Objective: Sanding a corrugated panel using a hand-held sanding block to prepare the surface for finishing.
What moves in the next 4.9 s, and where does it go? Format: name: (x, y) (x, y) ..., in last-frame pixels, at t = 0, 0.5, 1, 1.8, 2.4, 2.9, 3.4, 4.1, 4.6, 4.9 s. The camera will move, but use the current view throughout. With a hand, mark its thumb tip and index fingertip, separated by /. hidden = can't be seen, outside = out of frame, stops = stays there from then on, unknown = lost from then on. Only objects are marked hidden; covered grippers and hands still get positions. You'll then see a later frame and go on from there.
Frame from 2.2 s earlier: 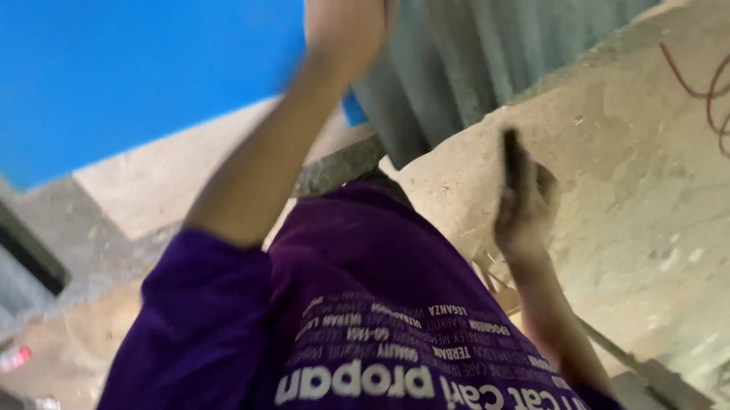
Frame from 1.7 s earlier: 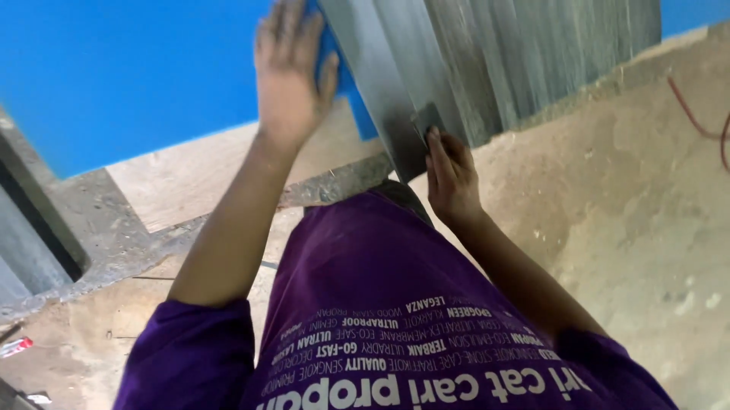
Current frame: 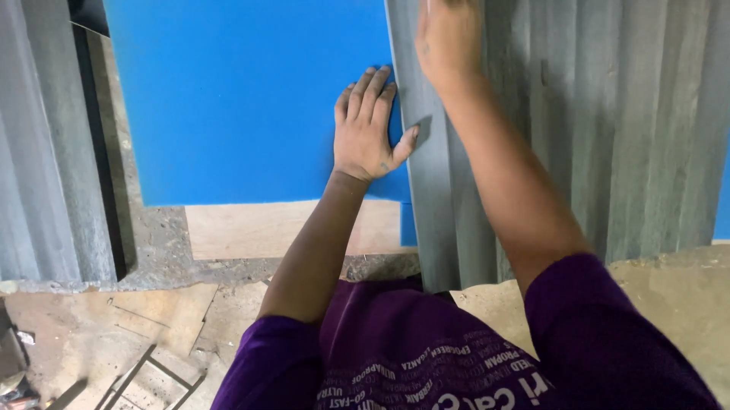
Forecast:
small dark sanding block: hidden hidden (508, 347) outside (525, 332) (515, 217) hidden hidden outside outside

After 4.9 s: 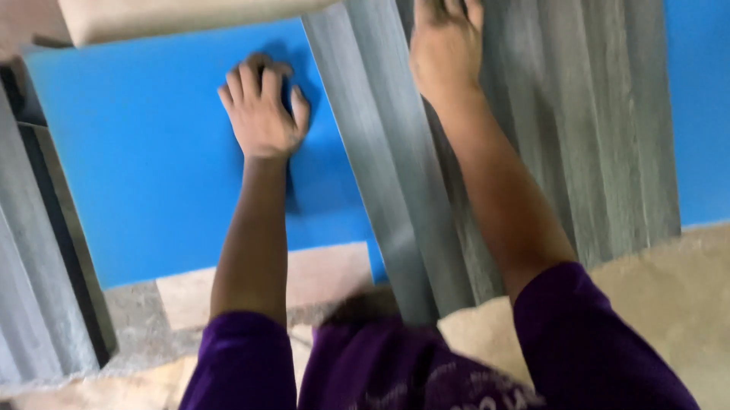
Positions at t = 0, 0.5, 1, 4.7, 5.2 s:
small dark sanding block: (417, 4) (414, 4) outside (455, 244) (491, 286)
right hand: (426, 36)/outside (403, 27)/outside (393, 18)/outside (454, 258)/(442, 246) (412, 352)/(415, 325)

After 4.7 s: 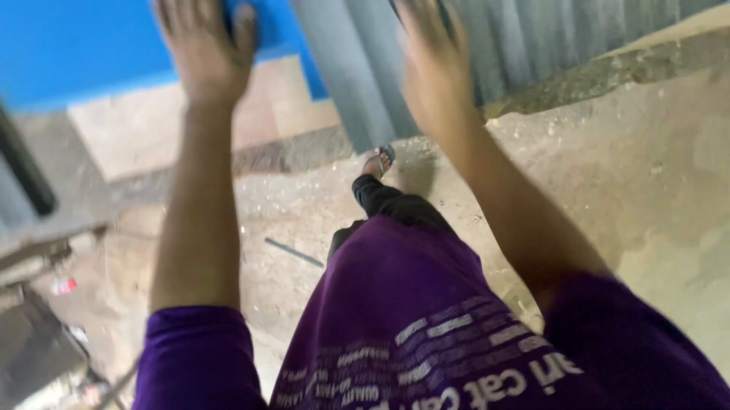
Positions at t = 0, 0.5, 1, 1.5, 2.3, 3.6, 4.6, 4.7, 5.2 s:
small dark sanding block: (420, 11) (464, 53) (520, 105) (474, 27) hidden outside outside outside outside
right hand: (422, 42)/(400, 12) (371, 168)/(366, 122) (556, 102)/(508, 95) outside outside outside outside outside outside

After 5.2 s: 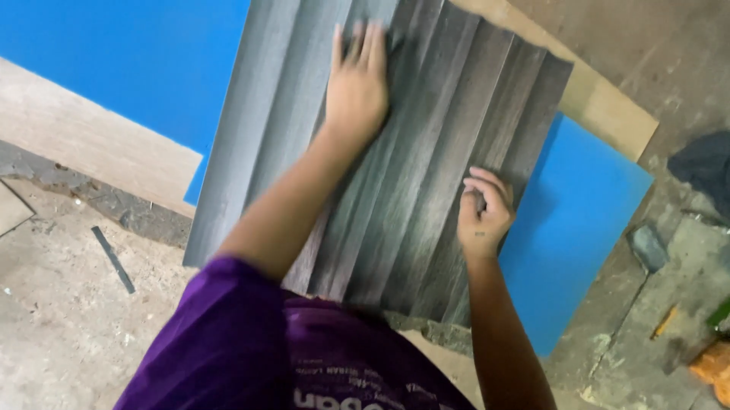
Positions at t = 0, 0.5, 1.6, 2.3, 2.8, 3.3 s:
small dark sanding block: (371, 43) (336, 176) hidden (306, 262) (298, 275) (297, 280)
left hand: (376, 61)/(382, 19) (326, 227)/(333, 191) unknown

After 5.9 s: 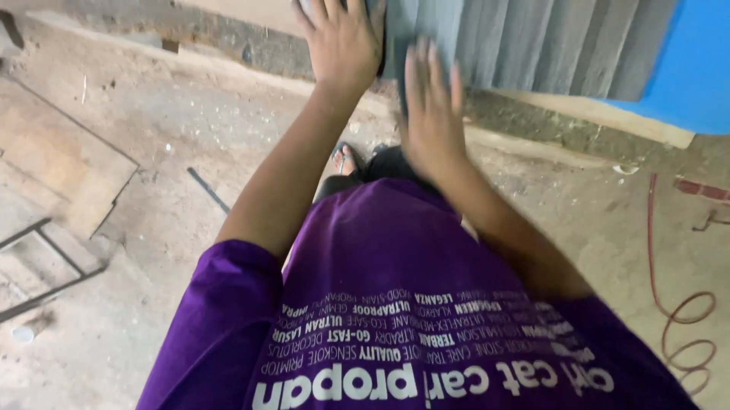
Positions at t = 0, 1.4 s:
small dark sanding block: (417, 66) (450, 12)
right hand: (392, 96)/(410, 49) (418, 59)/(449, 10)

